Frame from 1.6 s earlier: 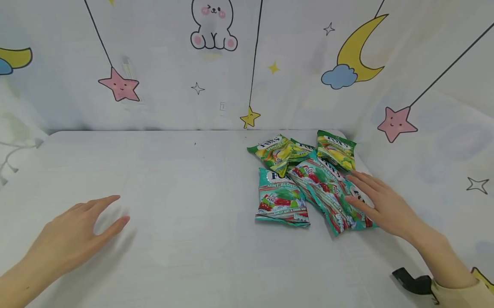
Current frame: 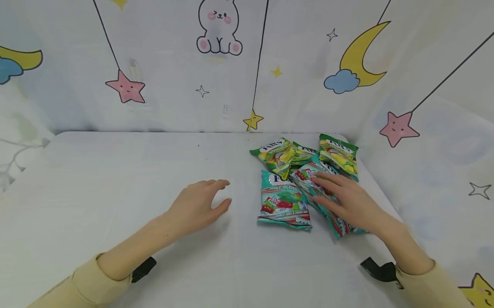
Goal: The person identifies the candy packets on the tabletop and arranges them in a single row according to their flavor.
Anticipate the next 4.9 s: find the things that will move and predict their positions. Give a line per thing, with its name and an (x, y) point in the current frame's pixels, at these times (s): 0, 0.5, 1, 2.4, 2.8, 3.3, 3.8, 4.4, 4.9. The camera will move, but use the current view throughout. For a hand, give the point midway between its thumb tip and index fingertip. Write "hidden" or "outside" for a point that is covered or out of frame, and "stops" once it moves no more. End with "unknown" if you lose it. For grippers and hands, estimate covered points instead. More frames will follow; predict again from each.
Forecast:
teal Fox's mint candy packet: (284, 201) (284, 201) (284, 201) (285, 200) (284, 200) (273, 201) (262, 199) (252, 196) (246, 184)
left hand: (230, 194) (254, 193) (268, 189) (271, 189) (273, 191) (262, 190) (250, 189) (237, 186) (229, 174)
right hand: (317, 191) (305, 189) (298, 187) (299, 195) (298, 195) (295, 198) (285, 198) (273, 193) (265, 176)

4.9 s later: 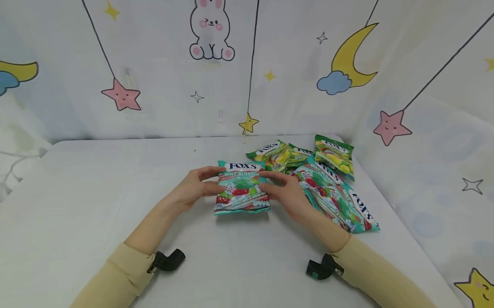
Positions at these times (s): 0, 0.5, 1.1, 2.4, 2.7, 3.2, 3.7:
teal Fox's mint candy packet: (242, 187) (221, 178) (193, 177) (121, 174) (111, 173) (96, 177) (94, 179)
left hand: (226, 178) (205, 170) (176, 169) (103, 167) (93, 167) (81, 170) (76, 173)
right hand: (261, 179) (241, 169) (213, 166) (142, 167) (133, 168) (120, 171) (114, 176)

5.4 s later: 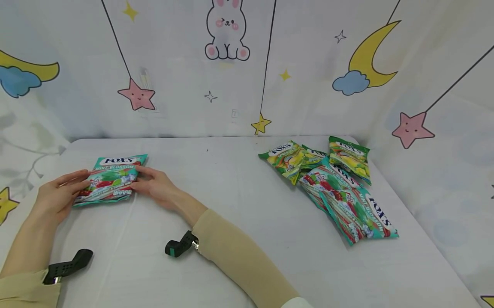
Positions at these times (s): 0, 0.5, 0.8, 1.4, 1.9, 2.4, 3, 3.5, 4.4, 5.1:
right hand: (131, 177) (133, 176) (138, 176) (157, 170) (190, 163) (212, 159) (240, 160) (283, 164) (370, 183) (378, 194)

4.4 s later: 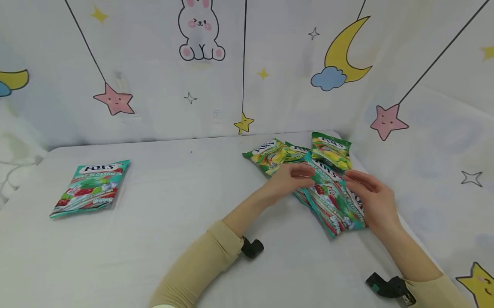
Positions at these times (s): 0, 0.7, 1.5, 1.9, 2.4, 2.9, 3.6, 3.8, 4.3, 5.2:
teal Fox's mint candy packet: (341, 207) (341, 207) (342, 209) (340, 211) (335, 214) (325, 204) (320, 195) (320, 194) (319, 189) (315, 178)
left hand: (316, 177) (323, 182) (321, 187) (323, 188) (328, 192) (320, 183) (313, 174) (311, 172) (307, 169) (304, 164)
right hand: (349, 176) (358, 186) (353, 190) (353, 189) (349, 187) (346, 189) (344, 186) (345, 185) (345, 182) (338, 173)

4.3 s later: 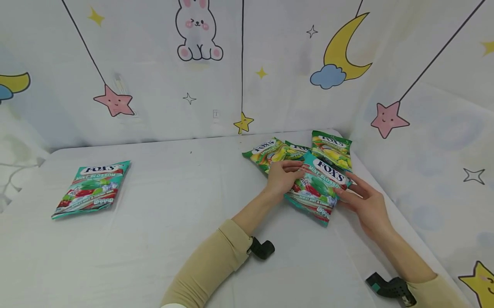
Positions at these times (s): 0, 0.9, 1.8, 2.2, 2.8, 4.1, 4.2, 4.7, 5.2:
teal Fox's mint candy packet: (318, 188) (314, 177) (291, 163) (277, 160) (252, 159) (200, 167) (195, 168) (173, 174) (152, 178)
left hand: (307, 168) (304, 163) (277, 151) (262, 148) (236, 149) (184, 158) (179, 159) (157, 164) (136, 168)
right hand: (345, 181) (338, 172) (310, 154) (296, 149) (269, 146) (215, 154) (211, 155) (189, 160) (170, 165)

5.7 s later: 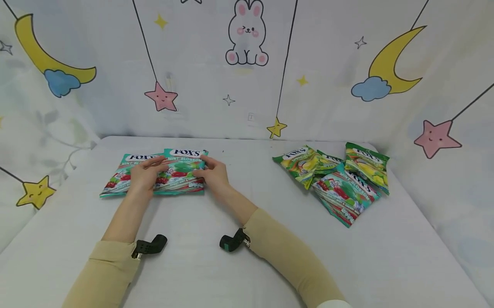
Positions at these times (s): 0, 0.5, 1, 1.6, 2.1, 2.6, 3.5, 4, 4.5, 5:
left hand: (167, 160) (164, 162) (163, 163) (162, 164) (162, 164) (162, 164) (162, 163) (171, 159) (202, 160) (224, 162)
right hand: (197, 163) (195, 165) (195, 166) (196, 166) (196, 168) (197, 168) (200, 169) (212, 168) (229, 164) (241, 162)

